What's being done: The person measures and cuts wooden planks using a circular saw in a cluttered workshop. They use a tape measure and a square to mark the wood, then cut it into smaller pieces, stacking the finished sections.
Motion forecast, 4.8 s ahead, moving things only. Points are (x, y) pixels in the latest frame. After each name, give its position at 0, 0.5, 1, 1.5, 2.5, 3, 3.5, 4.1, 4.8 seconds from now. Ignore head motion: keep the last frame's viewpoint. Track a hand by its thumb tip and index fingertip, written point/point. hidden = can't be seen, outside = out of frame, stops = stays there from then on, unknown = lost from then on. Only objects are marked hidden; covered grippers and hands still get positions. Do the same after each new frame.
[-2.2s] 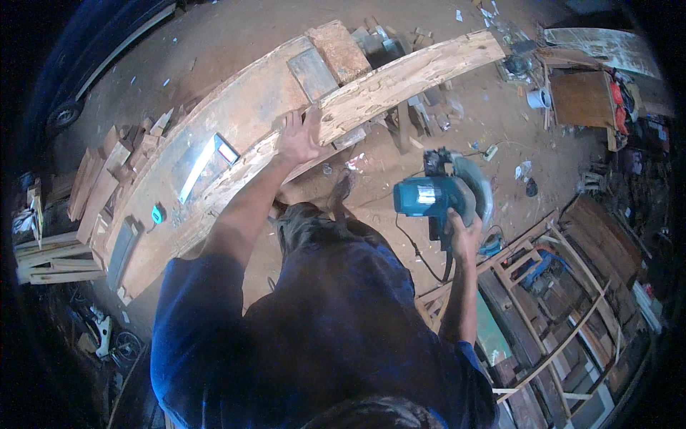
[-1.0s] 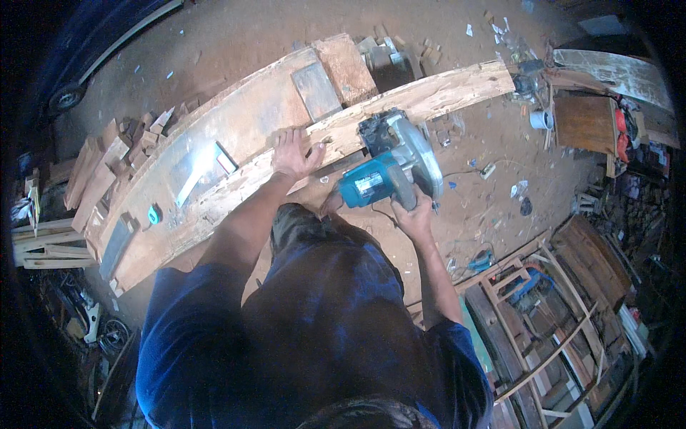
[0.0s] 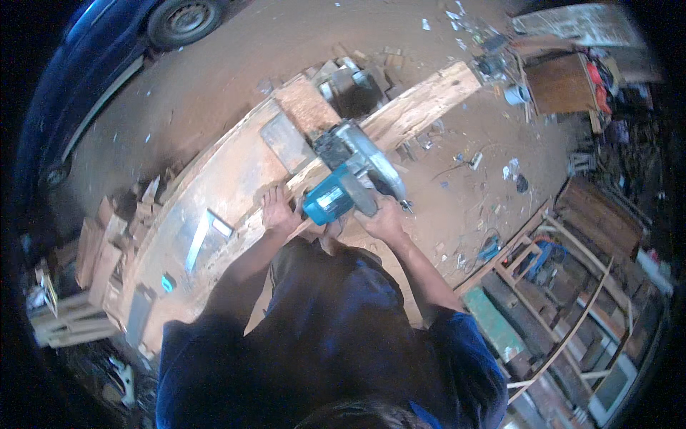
teal circular saw: (352, 178) (343, 161) (411, 215) (412, 233) (387, 239) stops
long pale beam with dark edges and a notch: (298, 187) (280, 209) (306, 193) (319, 188) (330, 185) (305, 191) (183, 256) (205, 282) (245, 246)
short pale beam with dark edges: hidden hidden (409, 155) (409, 155) (421, 195) (471, 242) (426, 269) (390, 237) (253, 267)
left hand: (303, 199)/(280, 183) (300, 204)/(278, 184) (291, 200)/(269, 187) (256, 205)/(240, 189) (249, 206)/(233, 189) (310, 212)/(290, 179) (232, 307)/(168, 260) (165, 299)/(164, 271) (236, 270)/(249, 269)
right hand: (356, 211)/(361, 195) (334, 192)/(341, 172) (398, 249)/(414, 232) (411, 225)/(418, 222) (409, 204)/(385, 204) (451, 224)/(438, 211) (434, 230)/(424, 215) (416, 202)/(402, 192) (270, 252)/(269, 224)

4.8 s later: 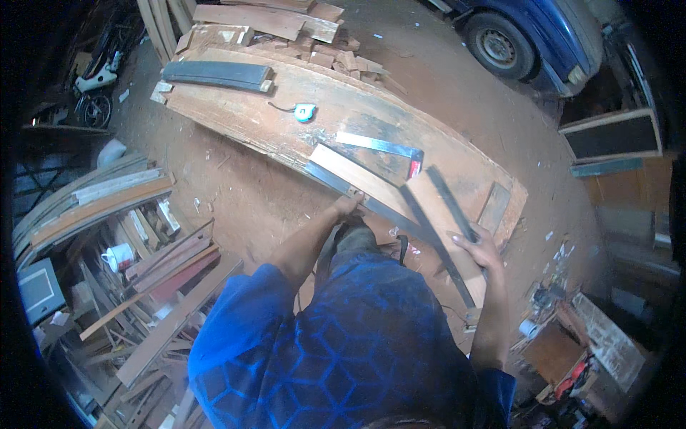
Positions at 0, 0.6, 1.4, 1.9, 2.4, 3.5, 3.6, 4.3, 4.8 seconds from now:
long pale beam with dark edges and a notch: (375, 191) (394, 209) (395, 214) (390, 222) (433, 230) (433, 230) (433, 230) (433, 230) (418, 216)
short pale beam with dark edges: (448, 234) (360, 178) (354, 177) (358, 191) (380, 190) (371, 191) (370, 190) (348, 128) (302, 119)
metal try square with red label: (386, 147) (386, 147) (386, 147) (369, 146) (510, 168) (424, 235) (423, 235) (437, 199) (422, 158)
left hand: (358, 193)/(358, 205) (332, 164)/(321, 155) (320, 157)/(313, 154) (309, 156)/(306, 151) (357, 177)/(362, 147) (382, 220)/(416, 196) (382, 220)/(415, 196) (343, 148)/(360, 110) (360, 206)/(384, 178)
right hand: (453, 239)/(460, 224) (385, 220)/(404, 177) (373, 215)/(390, 177) (398, 159)/(399, 145) (486, 185)/(493, 182) (414, 265)/(418, 258) (412, 266)/(415, 260) (435, 196)/(433, 193) (403, 192)/(405, 191)

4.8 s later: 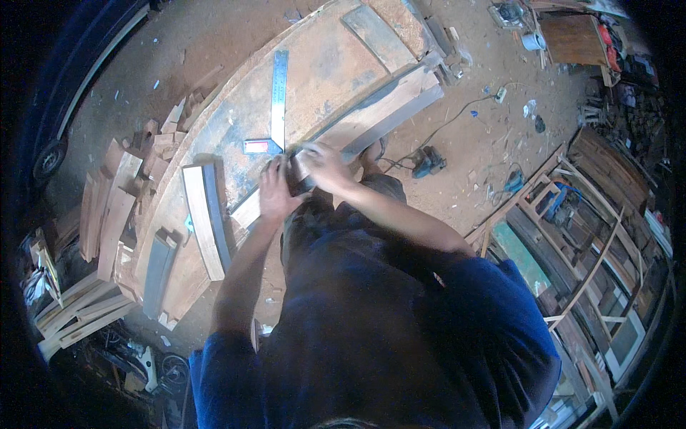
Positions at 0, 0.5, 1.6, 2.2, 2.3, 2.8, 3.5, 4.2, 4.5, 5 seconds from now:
teal circular saw: (428, 162) (428, 162) (428, 162) (428, 162) (428, 162) (428, 162) (434, 166) (496, 135) (500, 116) (457, 104)
long pale beam with dark edges and a notch: (338, 139) (351, 112) (380, 93) (384, 84) (389, 79) (433, 64) (429, 31) (424, 63) (413, 71) (405, 73)
dark carpenter's pencil: hidden hidden (423, 72) (323, 65) (336, 56) (357, 53) stops
left hand: (305, 191)/(283, 156) (343, 158)/(322, 113) (369, 128)/(350, 83) (366, 127)/(341, 96) (366, 126)/(341, 94) (389, 112)/(377, 68) (351, 116)/(347, 65) (392, 108)/(375, 64) (384, 116)/(355, 75) (386, 112)/(361, 73)
right hand: (302, 151)/(304, 142) (641, 242)/(650, 219) (418, 71)/(415, 67) (333, 73)/(319, 64) (342, 77)/(328, 66) (444, 161)/(443, 153) (419, 159)/(420, 160) (495, 154)/(494, 147) (505, 142)/(504, 129) (464, 134)/(466, 120)

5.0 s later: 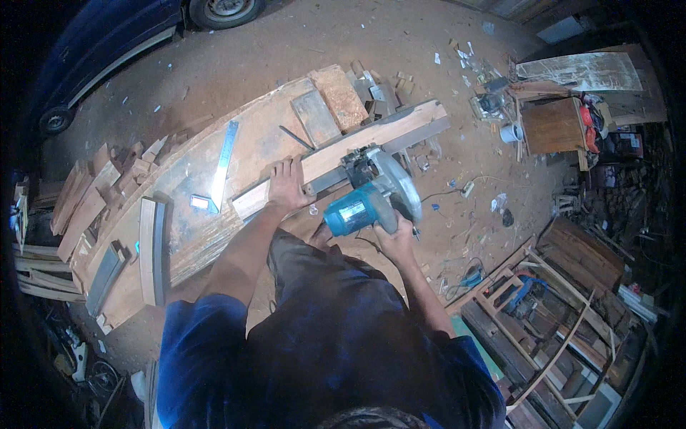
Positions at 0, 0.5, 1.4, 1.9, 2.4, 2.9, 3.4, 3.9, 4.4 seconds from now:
teal circular saw: (375, 195) (372, 190) (357, 171) (346, 156) (338, 139) (339, 139) (392, 230) (328, 215) (286, 129)
long pale beam with dark edges and a notch: (334, 161) (332, 163) (325, 165) (320, 163) (303, 176) (300, 179) (251, 213) (142, 254) (161, 249)
short pale beam with dark edges: (152, 252) (152, 252) (152, 252) (152, 252) (152, 252) (152, 252) (152, 252) (152, 252) (171, 244)
left hand: (312, 196)/(295, 157) (309, 195)/(295, 157) (299, 197)/(297, 159) (315, 203)/(299, 159) (319, 198)/(298, 159) (316, 199)/(298, 161) (268, 235)/(236, 200) (160, 262)/(129, 252) (155, 264)/(148, 255)
right hand: (377, 225)/(382, 212) (372, 223)/(382, 210) (368, 203)/(371, 196) (361, 188)/(363, 180) (352, 167)/(355, 160) (350, 157)/(351, 147) (403, 237)/(406, 214) (363, 218)/(363, 197) (312, 160)/(312, 149)

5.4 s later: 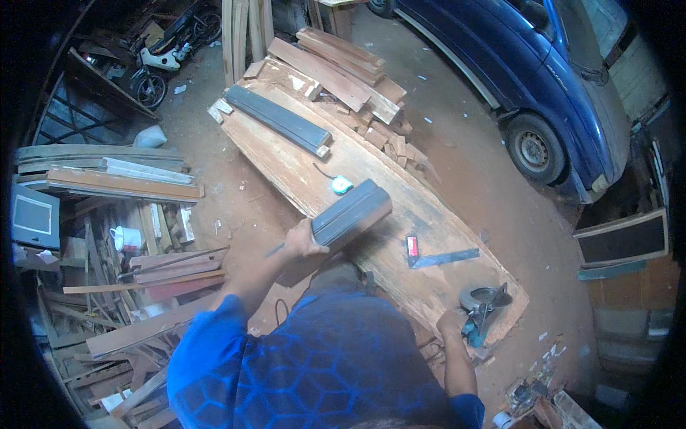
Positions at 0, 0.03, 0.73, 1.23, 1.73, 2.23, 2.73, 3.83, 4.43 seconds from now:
teal circular saw: (482, 311) (482, 310) (462, 276) (462, 276) (462, 276) (462, 276) (462, 276) (462, 276) hidden
long pale beam with dark edges and a notch: (332, 220) (327, 219) (241, 150) (246, 138) (242, 122) (250, 102) (251, 95) (251, 89) (251, 89)
short pale beam with dark edges: (345, 233) (340, 231) (232, 161) (240, 153) (237, 138) (243, 110) (253, 105) (260, 100) (260, 100)
gray painted plank with tenon: (278, 119) (278, 119) (278, 119) (266, 115) (266, 95) (298, 102) (301, 113) (287, 148) (286, 147)
long reddish-brown board: (327, 77) (327, 77) (327, 77) (327, 77) (327, 77) (327, 77) (327, 77) (327, 77) (316, 69)
left hand: (327, 250)/(312, 222) (319, 251)/(304, 224) (241, 160)/(251, 167) (253, 151)/(259, 161) (247, 137)/(255, 151) (245, 108)/(255, 115) (261, 110)/(258, 120) (245, 139)/(258, 147) (285, 133)/(282, 134)
right hand: (447, 317)/(454, 313) (444, 318)/(451, 312) (358, 210)/(374, 189) (308, 160)/(318, 130) (308, 127)/(323, 105) (364, 185)/(384, 140) (352, 209)/(381, 166) (361, 181)/(362, 147) (348, 101)/(359, 88)

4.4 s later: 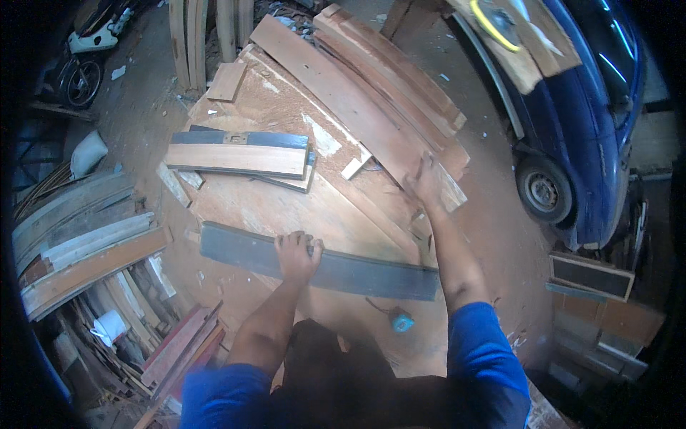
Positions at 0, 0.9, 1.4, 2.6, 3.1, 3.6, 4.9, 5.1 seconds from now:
long reddish-brown board: (359, 105) (326, 106) (301, 94) stops
thin board with peeling dark paint: hidden (345, 117) (347, 116) (370, 155) (342, 94) (341, 96) (305, 109) (305, 109)
dark weathered beam: hidden hidden hidden hidden hidden hidden (346, 75) (399, 99)
right hand: (406, 176)/(425, 155) (389, 179)/(402, 171) (395, 183)/(404, 161) (399, 198)/(393, 201) (388, 125)/(397, 113) (368, 125)/(387, 114) (388, 98)/(408, 81) (462, 127)/(483, 117)

